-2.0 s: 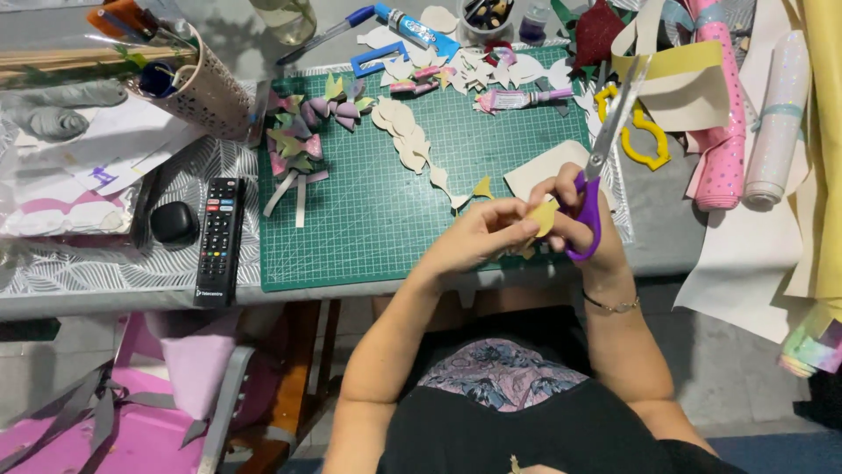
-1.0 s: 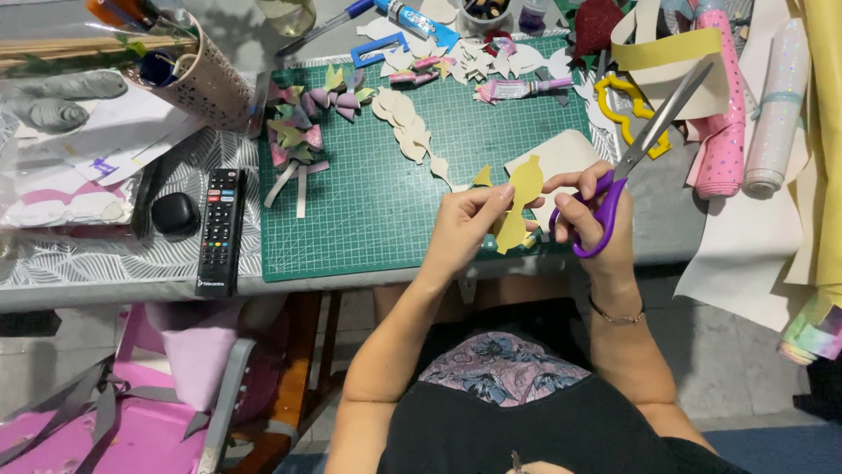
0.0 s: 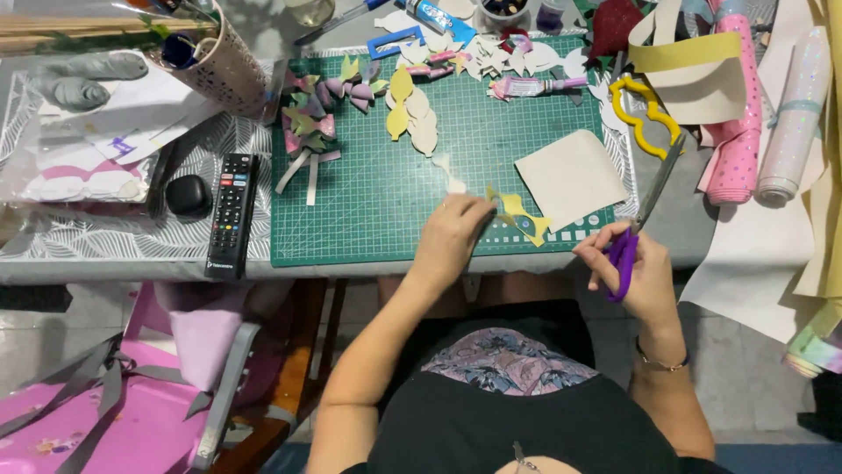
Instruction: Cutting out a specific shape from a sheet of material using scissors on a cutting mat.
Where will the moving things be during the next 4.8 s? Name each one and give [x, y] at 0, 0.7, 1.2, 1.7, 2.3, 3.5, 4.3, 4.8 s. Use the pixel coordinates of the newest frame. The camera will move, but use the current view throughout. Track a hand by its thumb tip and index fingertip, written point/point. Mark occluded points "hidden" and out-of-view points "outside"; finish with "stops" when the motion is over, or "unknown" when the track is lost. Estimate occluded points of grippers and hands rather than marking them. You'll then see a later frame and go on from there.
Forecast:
purple-handled scissors: [638, 224] [742, 272] [670, 177] [582, 97] [570, 63] [572, 57] [565, 61] [598, 48]
cream square sheet: [571, 178] [571, 178] [586, 186] [532, 118] [501, 58] [511, 59] [532, 44] [550, 14]
left hand: [486, 218]/[493, 202] [607, 236]/[593, 222] [547, 210]/[536, 156] [520, 129]/[509, 105] [485, 100]/[487, 117] [511, 122]/[508, 129] [504, 113]/[480, 135] [427, 57]/[473, 65]
right hand: [583, 251]/[600, 249] [671, 282]/[688, 284] [608, 202]/[630, 198] [551, 133]/[572, 128] [523, 101]/[543, 93] [523, 98]/[541, 86] [520, 99]/[536, 87] [554, 65]/[560, 61]

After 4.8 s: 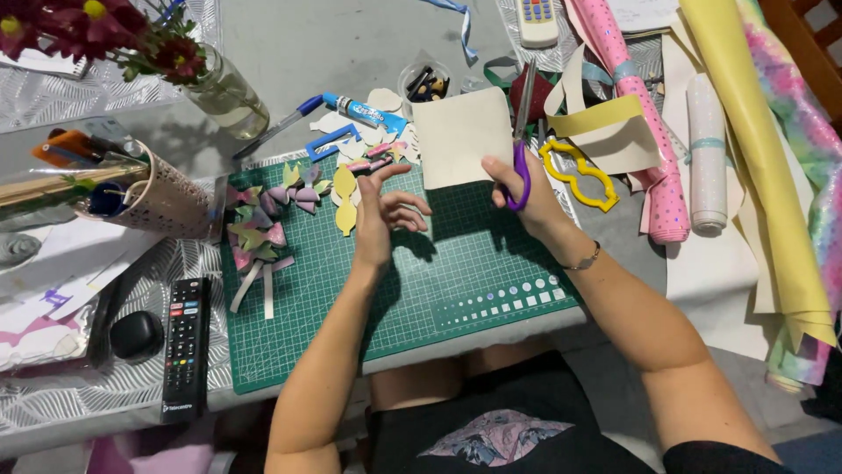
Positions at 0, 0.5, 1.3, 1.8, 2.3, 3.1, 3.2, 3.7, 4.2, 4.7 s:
purple-handled scissors: [518, 138] [500, 150] [502, 153] [499, 153] [507, 149] [517, 143] [516, 143] [533, 137] [536, 137] [553, 136]
cream square sheet: [463, 138] [438, 165] [438, 174] [437, 176] [439, 165] [445, 159] [445, 158] [456, 151] [454, 149] [411, 171]
left hand: [359, 176]/[407, 167] [440, 199]/[436, 218] unknown
right hand: [482, 158]/[488, 152] [466, 188]/[474, 171] [465, 189]/[473, 171] [463, 191]/[471, 173] [469, 183]/[479, 169] [473, 177]/[489, 159] [473, 176]/[488, 159] [485, 166]/[502, 150] [491, 164]/[506, 152] [501, 154]/[519, 149]

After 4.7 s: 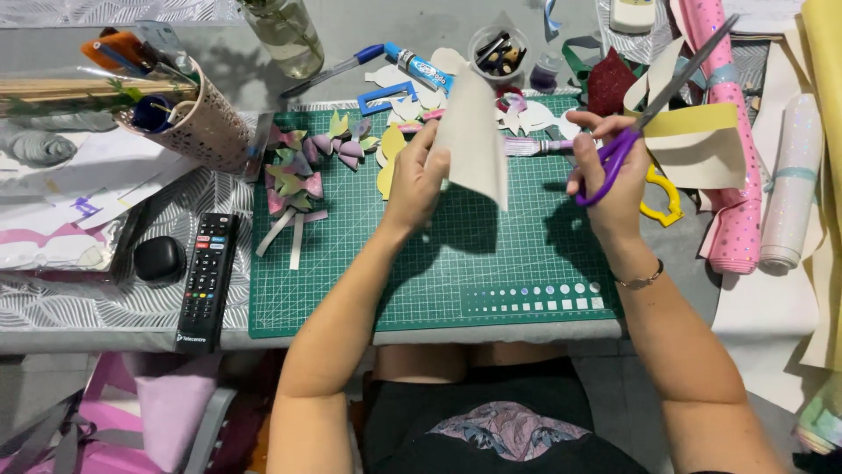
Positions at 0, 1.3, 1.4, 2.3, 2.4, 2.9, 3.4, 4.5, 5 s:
purple-handled scissors: [638, 125] [576, 142] [562, 148] [503, 199] [504, 199] [504, 203] [503, 204] [541, 267] [547, 271]
cream square sheet: [471, 138] [481, 144] [451, 128] [436, 130] [435, 130] [432, 130] [430, 132] [466, 216] [470, 224]
left hand: [452, 152]/[463, 141] [519, 176]/[505, 176] [507, 161]/[482, 151] [497, 154]/[469, 148] [498, 150]/[472, 145] [496, 143]/[483, 149] [493, 146]/[480, 154] [527, 248]/[521, 300] [535, 258]/[525, 308]
right hand: [576, 136]/[594, 134] [527, 171]/[534, 165] [520, 181]/[523, 186] [481, 245]/[490, 239] [482, 245]/[489, 241] [483, 247]/[495, 245] [483, 249]/[493, 249] [508, 306]/[503, 314] [524, 318]/[511, 322]

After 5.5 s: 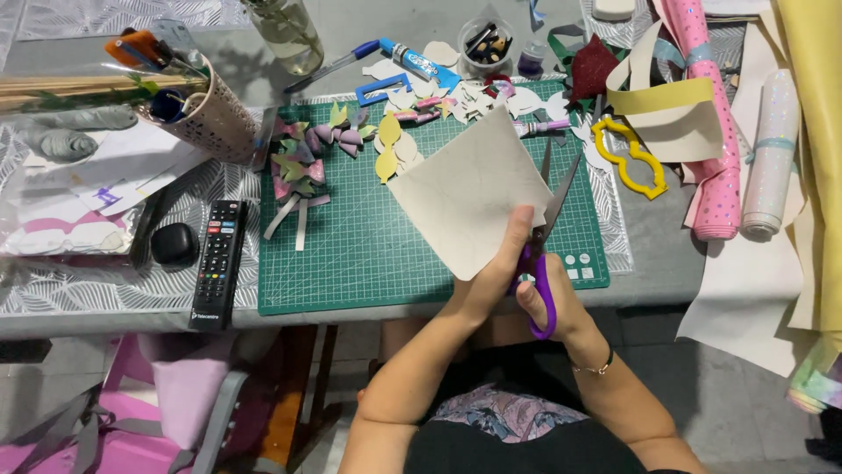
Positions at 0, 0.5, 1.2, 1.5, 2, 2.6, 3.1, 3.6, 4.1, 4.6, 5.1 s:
purple-handled scissors: [541, 237] [540, 239] [539, 244] [538, 249] [539, 252] [541, 256] [542, 263] [543, 266] [546, 267] [552, 266] [552, 252]
cream square sheet: [470, 190] [466, 194] [467, 195] [469, 192] [479, 195] [493, 192] [498, 194] [503, 198] [504, 198] [504, 199] [510, 207]
left hand: [535, 214]/[525, 263] [534, 220]/[526, 262] [530, 210]/[525, 256] [532, 208]/[525, 259] [547, 216]/[507, 219] [553, 223]/[523, 237] [529, 229]/[507, 236] [520, 236]/[501, 251] [522, 241]/[502, 249] [509, 259]/[500, 222] [516, 218]/[502, 208]
right hand: [520, 279]/[505, 280] [515, 291]/[507, 289] [518, 303]/[513, 296] [518, 305]/[517, 298] [524, 307]/[519, 299] [521, 314]/[514, 298] [527, 320]/[527, 308] [528, 322]/[534, 311] [533, 321]/[546, 310] [535, 318]/[556, 312] [522, 300]/[539, 308]

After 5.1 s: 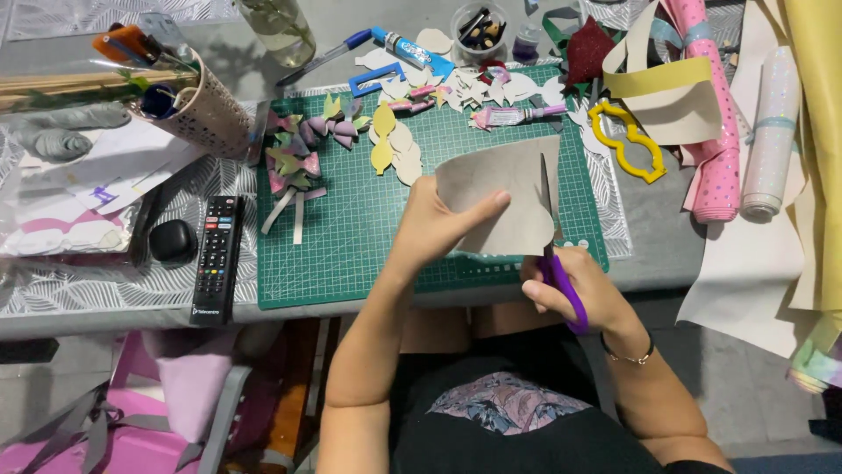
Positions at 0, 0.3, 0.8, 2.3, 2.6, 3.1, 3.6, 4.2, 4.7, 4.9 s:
cream square sheet: [504, 195] [504, 207] [496, 210] [515, 235] [511, 239] [533, 240] [516, 244] [502, 250] [496, 254] [493, 255]
left hand: [510, 205]/[496, 197] [511, 211]/[489, 225] [508, 214]/[482, 231] [517, 196]/[509, 200] [517, 197]/[508, 206] [527, 197]/[517, 208] [516, 200]/[505, 209] [521, 207]/[515, 210] stops
right hand: [519, 289]/[537, 296] [509, 276]/[525, 284] [514, 283]/[532, 296] [517, 293]/[517, 259] [515, 297]/[516, 255] [509, 295]/[510, 253] [511, 289]/[516, 249] [524, 296]/[527, 295] [524, 306]/[534, 304] [526, 308]/[539, 309]

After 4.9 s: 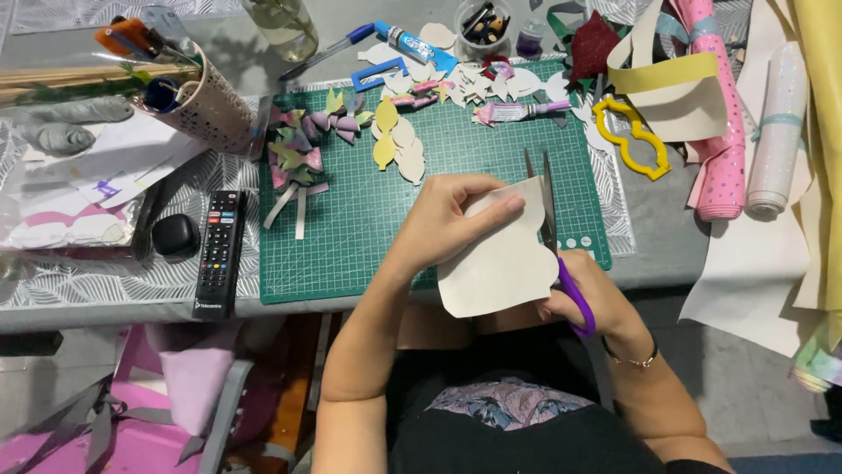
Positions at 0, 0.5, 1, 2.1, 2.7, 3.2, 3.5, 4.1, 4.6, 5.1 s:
purple-handled scissors: [553, 240] [554, 245] [556, 252] [569, 257] [570, 253] [555, 239] [571, 224] [534, 189] [577, 193] [624, 165]
cream square sheet: [497, 250] [491, 260] [482, 264] [474, 273] [482, 273] [506, 267] [500, 259] [443, 256] [473, 272] [515, 150]
thin yellow-and-cream offcut: hidden hidden hidden hidden hidden [560, 208] [522, 181] [504, 224] hidden hidden
left hand: [523, 203]/[522, 203] [522, 213]/[524, 210] [525, 221]/[525, 218] [524, 234]/[513, 240] [527, 228]/[530, 228] [537, 214]/[542, 215] [525, 204]/[527, 205] [453, 209]/[452, 210] [495, 218]/[493, 213] [528, 226]/[508, 220]
right hand: [530, 304]/[543, 306] [535, 303]/[549, 307] [537, 304]/[554, 296] [562, 305]/[582, 295] [560, 301]/[583, 293] [533, 292]/[551, 287] [535, 257]/[556, 264] [528, 219]/[552, 205] [524, 243]/[554, 236] [554, 174]/[585, 191]

